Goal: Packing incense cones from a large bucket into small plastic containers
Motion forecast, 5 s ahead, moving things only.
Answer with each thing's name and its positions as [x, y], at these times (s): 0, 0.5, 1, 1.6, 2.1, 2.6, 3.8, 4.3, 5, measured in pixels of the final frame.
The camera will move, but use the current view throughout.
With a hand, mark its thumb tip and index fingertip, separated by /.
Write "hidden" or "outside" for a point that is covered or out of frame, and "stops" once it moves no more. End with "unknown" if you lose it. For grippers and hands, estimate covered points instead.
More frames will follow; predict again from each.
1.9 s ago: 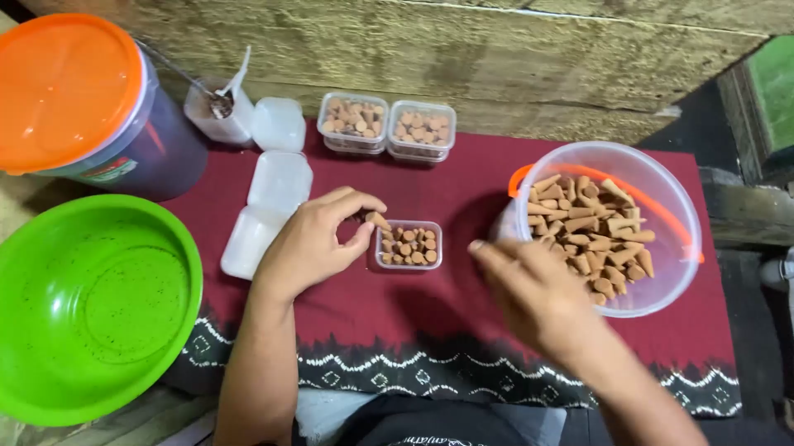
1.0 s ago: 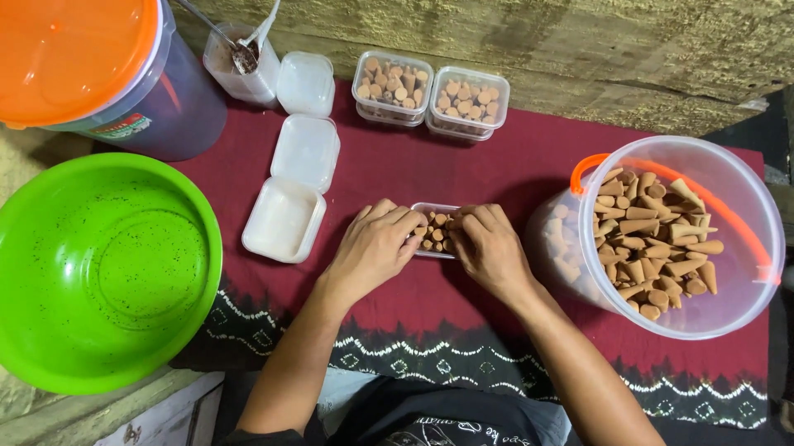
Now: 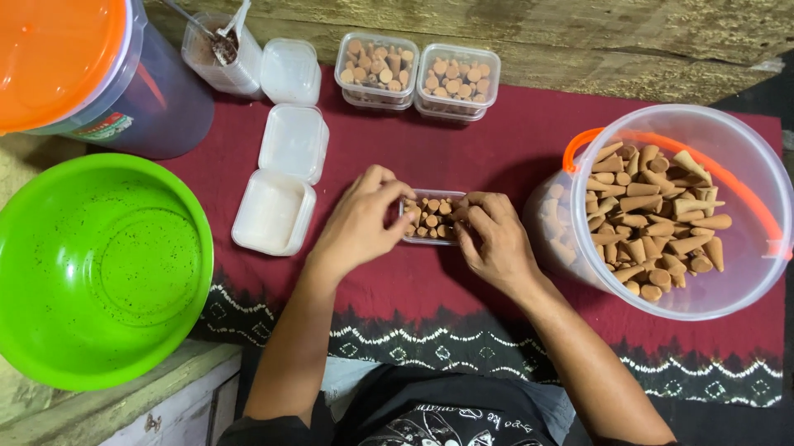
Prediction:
left hand: [406, 220]/[407, 203] [437, 201]/[445, 195] [605, 203]/[625, 200] [592, 218]/[582, 233] [660, 226]/[650, 223] [688, 262]/[698, 256] [637, 190]/[663, 173] [644, 190]/[662, 170] [396, 219]/[397, 198]
right hand: [457, 223]/[457, 218] [493, 295]/[488, 284] outside [705, 112]/[712, 101] [696, 116]/[701, 131] [703, 113]/[706, 130] [731, 175]/[731, 171] [618, 256]/[609, 249] [512, 318]/[503, 282]

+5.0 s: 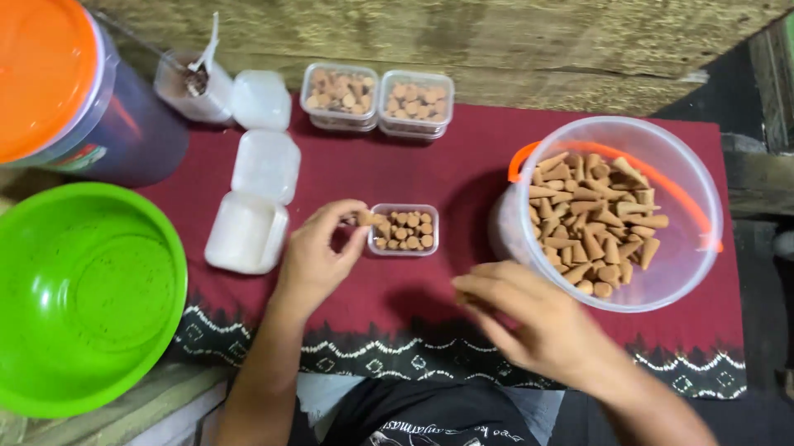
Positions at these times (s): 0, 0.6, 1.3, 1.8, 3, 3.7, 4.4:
brown incense cone: [370, 219] [381, 239] [376, 241] hidden hidden hidden hidden
brown incense cone: [464, 299] [421, 241] [410, 236] hidden hidden hidden hidden
left hand: [362, 230]/[363, 211] [380, 249]/[378, 245] [373, 256]/[374, 253] [376, 251]/[382, 224] [370, 249]/[378, 247] [357, 240]/[367, 228] [360, 240]/[370, 226]
right hand: [466, 314]/[456, 282] [424, 250]/[419, 236] [412, 239]/[409, 226] [395, 243]/[395, 239] [401, 228]/[403, 219] [396, 219]/[385, 224] [450, 258]/[440, 251]

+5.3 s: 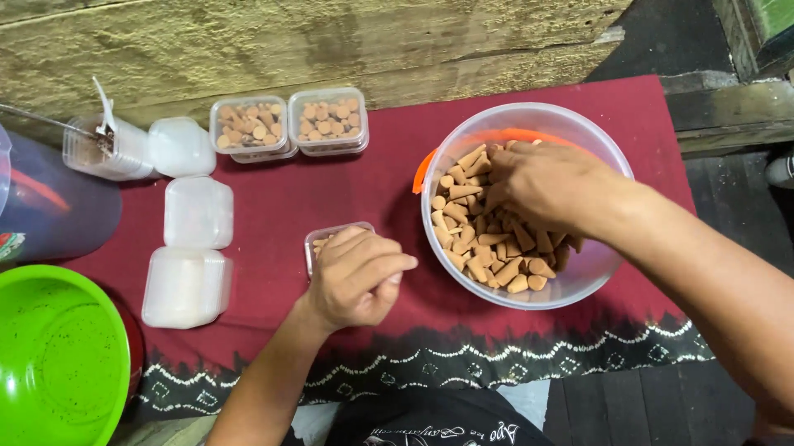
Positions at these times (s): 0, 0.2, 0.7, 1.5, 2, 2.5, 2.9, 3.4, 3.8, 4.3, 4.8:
left hand: [394, 269]/[411, 267] [432, 258]/[435, 251] [437, 249]/[433, 248] [470, 208]/[482, 211] [479, 203]/[476, 205] [488, 208]/[496, 212] [491, 192]/[493, 202] [488, 174]/[491, 172] [535, 222]/[557, 183] [470, 234]/[486, 230] [555, 189]/[558, 196]
right hand: [507, 193]/[504, 192] [511, 168]/[507, 170] [496, 207]/[494, 184] [578, 125]/[565, 117] [550, 159]/[547, 136] [547, 155]/[544, 139] [546, 157]/[543, 140] [558, 147]/[549, 141] [605, 130]/[566, 130] [595, 120]/[565, 134] [598, 122]/[567, 130]

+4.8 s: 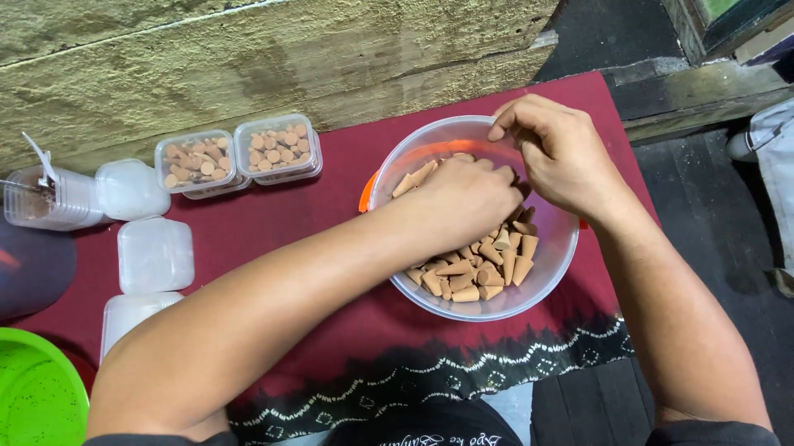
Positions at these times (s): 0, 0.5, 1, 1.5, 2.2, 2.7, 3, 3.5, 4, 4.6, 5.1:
left hand: [499, 197]/[504, 203] [513, 186]/[514, 189] [523, 192]/[523, 202] [510, 194]/[514, 202] [438, 192]/[474, 167] [434, 164]/[454, 145] stops
right hand: [529, 129]/[499, 140] [541, 124]/[512, 117] [542, 126]/[506, 112] [544, 124]/[512, 110] [560, 119]/[526, 109] [490, 187]/[500, 184] [507, 206]/[518, 209] [507, 217]/[512, 217] [512, 186]/[505, 187] [479, 216]/[469, 192] [487, 210]/[493, 209]

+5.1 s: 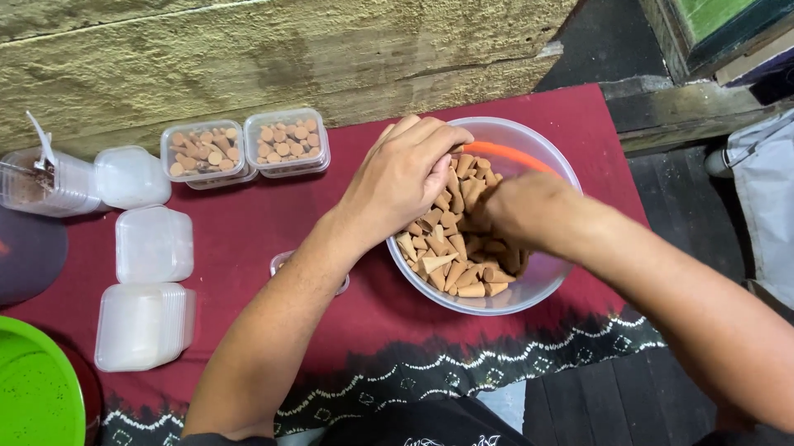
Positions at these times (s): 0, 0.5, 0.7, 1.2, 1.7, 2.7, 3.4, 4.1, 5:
brown incense cone: hidden hidden hidden hidden [452, 144] [286, 288] hidden hidden hidden
left hand: [446, 159]/[469, 141] [446, 162]/[469, 144] [445, 159]/[467, 143] [446, 160]/[468, 142] [455, 156]/[458, 127] [287, 299]/[288, 278] [294, 294]/[291, 294] [291, 293]/[288, 279] [283, 290]/[281, 271]
right hand: [493, 210]/[498, 210] [508, 228]/[523, 243] [501, 183]/[505, 168] [484, 218]/[478, 217] [519, 193]/[503, 178] [325, 309]/[303, 297] [334, 267]/[324, 250] [314, 269]/[306, 256] [294, 276]/[291, 277]

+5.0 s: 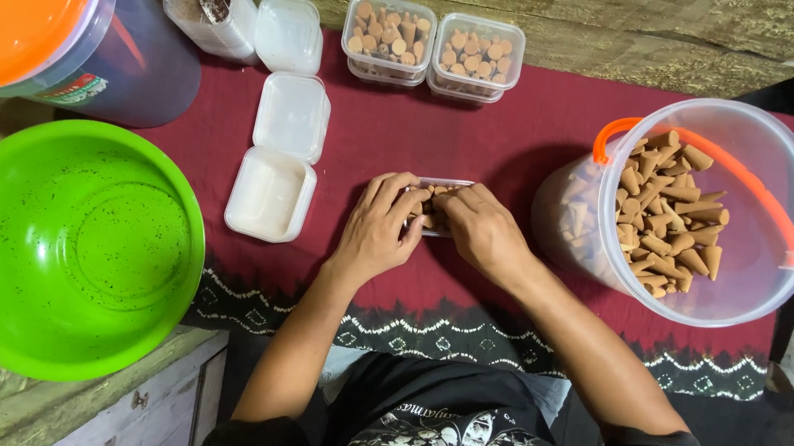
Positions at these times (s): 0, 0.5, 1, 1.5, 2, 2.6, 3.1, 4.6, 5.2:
small clear plastic container of cones: [437, 207] [437, 207] [437, 207] [444, 206] [445, 219] [445, 257] stops
clear plastic lid: [292, 116] [292, 116] [292, 116] [292, 116] [292, 116] [292, 116] [292, 116] [327, 113] [467, 203]
left hand: [421, 215]/[427, 194] [421, 230]/[423, 213] [422, 232]/[427, 202] [422, 240]/[432, 213] [424, 250]/[421, 172] [417, 289]/[416, 219] [396, 300]/[405, 235] [282, 281]/[294, 269] [423, 244]/[419, 191]
right hand: [446, 205]/[437, 205] [478, 207]/[458, 198] [475, 214]/[466, 196] [470, 238]/[465, 205] [455, 248]/[495, 177] [457, 287]/[486, 226] [504, 280]/[495, 215] [345, 136]/[347, 133] [491, 236]/[492, 233]

